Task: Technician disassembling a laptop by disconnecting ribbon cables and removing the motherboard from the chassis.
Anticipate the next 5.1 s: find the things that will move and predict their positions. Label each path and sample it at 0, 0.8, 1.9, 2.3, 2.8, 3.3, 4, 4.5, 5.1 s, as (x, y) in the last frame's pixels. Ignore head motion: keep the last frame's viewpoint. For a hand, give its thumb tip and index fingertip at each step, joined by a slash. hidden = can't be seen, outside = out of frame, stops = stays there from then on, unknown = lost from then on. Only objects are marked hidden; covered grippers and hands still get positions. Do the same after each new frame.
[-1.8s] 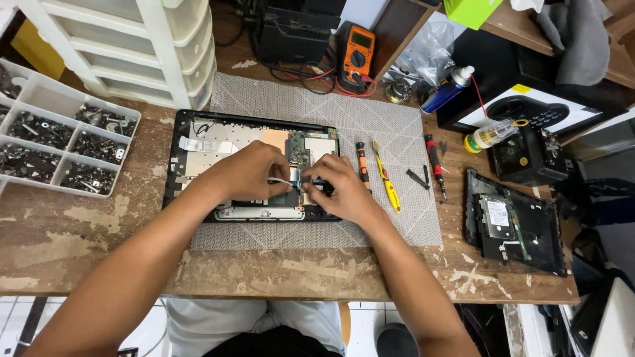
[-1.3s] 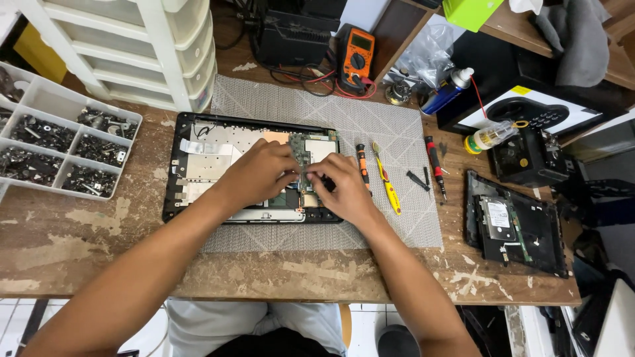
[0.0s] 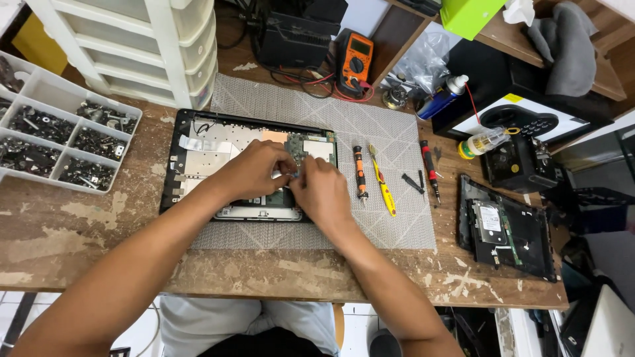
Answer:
green laptop motherboard: (310, 154) (310, 154) (310, 154) (310, 154) (310, 154) (323, 163) (321, 163) (326, 162) (330, 161)
left hand: (289, 181)/(292, 173) (295, 183)/(294, 173) (295, 184)/(292, 174) (292, 184)/(294, 151) (296, 183)/(299, 147) (293, 181)/(294, 144) (290, 181)/(279, 162) (292, 177)/(286, 164) (298, 164)/(291, 131)
right hand: (302, 182)/(305, 181) (312, 174)/(307, 171) (310, 176)/(307, 170) (343, 161)/(342, 154) (338, 164)/(335, 153) (334, 162)/(340, 142) (338, 156)/(340, 141) (344, 155)/(344, 145) (338, 158)/(341, 144)

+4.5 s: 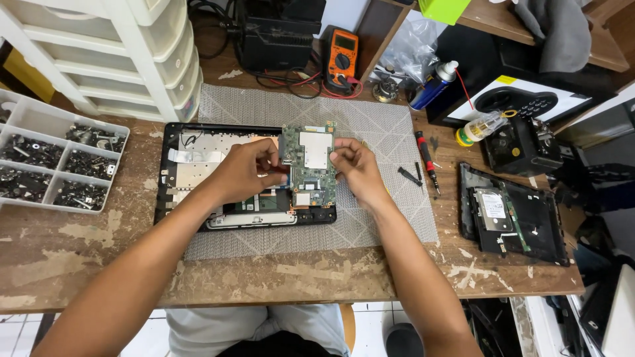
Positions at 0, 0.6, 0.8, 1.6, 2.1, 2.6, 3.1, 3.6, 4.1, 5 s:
left hand: (282, 181)/(275, 169) (286, 168)/(277, 136) (289, 168)/(289, 142) (272, 169)/(288, 151) (277, 189)/(277, 187) (279, 191)/(279, 190) (279, 193)/(274, 194) (283, 192)/(275, 194) (282, 183)/(277, 185) (261, 162)/(260, 161)

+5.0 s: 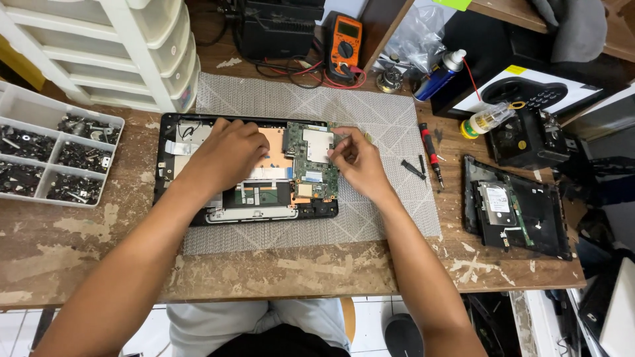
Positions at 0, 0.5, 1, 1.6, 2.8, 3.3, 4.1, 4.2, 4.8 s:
green laptop motherboard: (313, 161) (313, 161) (314, 160) (314, 160) (319, 155) (318, 150) stops
left hand: (262, 154)/(261, 153) (269, 160)/(262, 158) (268, 153)/(262, 154) (304, 204)/(306, 170) (305, 208)/(312, 167) (307, 195)/(314, 162) (313, 200)/(297, 127) (312, 202)/(292, 106) (313, 202)/(293, 100)
right hand: (332, 155)/(334, 136) (332, 155)/(334, 135) (332, 155)/(335, 135) (329, 160)/(335, 138) (337, 146)/(341, 143) stops

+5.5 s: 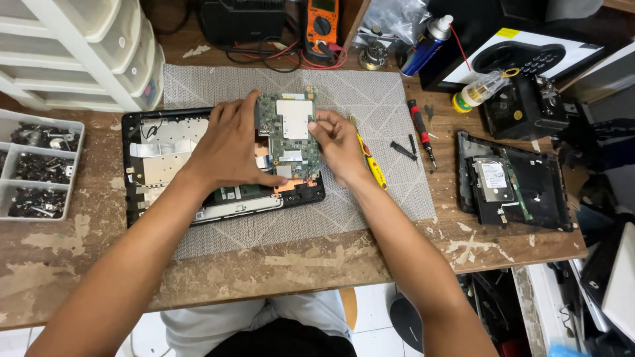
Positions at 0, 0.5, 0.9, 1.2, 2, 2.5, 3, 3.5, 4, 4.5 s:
green laptop motherboard: (291, 134) (290, 125) (316, 106) (307, 120) (290, 122) (292, 124) (292, 123) (297, 123) (299, 155) (297, 154)
left hand: (289, 186)/(259, 92) (292, 182)/(254, 82) (287, 172)/(254, 90) (279, 167)/(271, 111) (284, 162)/(270, 128) (289, 174)/(272, 133) (281, 171)/(270, 131) (287, 161)/(273, 128) (254, 135)/(261, 144) (254, 132)/(255, 141)
right hand: (311, 127)/(308, 116) (311, 117)/(309, 106) (343, 113)/(343, 100) (336, 120)/(335, 108) (311, 142)/(316, 136) (315, 152)/(317, 143) (312, 148)/(314, 143) (307, 136)/(309, 134) (305, 147)/(310, 130) (307, 147)/(312, 131)

